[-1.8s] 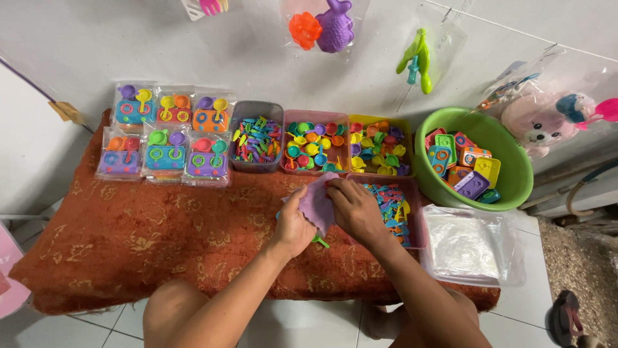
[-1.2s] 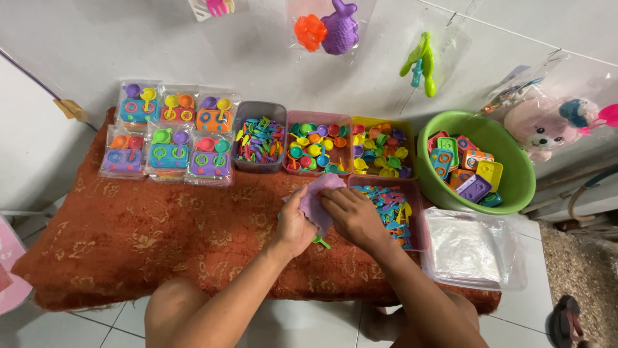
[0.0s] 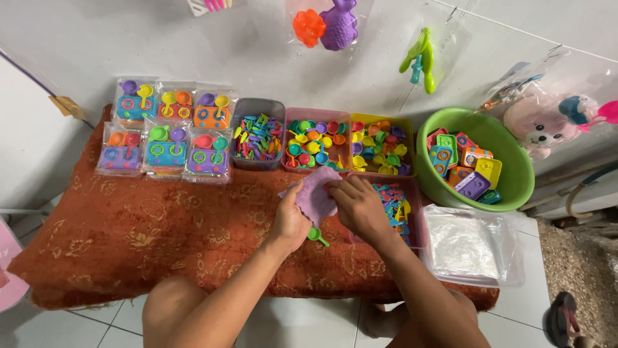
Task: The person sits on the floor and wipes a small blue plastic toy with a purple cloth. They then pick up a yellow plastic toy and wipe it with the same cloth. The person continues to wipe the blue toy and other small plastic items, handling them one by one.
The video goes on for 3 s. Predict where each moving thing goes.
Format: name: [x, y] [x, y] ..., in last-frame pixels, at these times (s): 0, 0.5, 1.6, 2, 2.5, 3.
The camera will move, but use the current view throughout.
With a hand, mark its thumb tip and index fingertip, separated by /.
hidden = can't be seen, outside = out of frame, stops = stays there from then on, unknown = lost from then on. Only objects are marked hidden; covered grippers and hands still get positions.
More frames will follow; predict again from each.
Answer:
right hand: [335, 192]/[327, 194] [329, 196]/[321, 198] [332, 193]/[325, 196] [334, 191]/[327, 194] [331, 195]/[322, 198] [324, 201]/[314, 205]

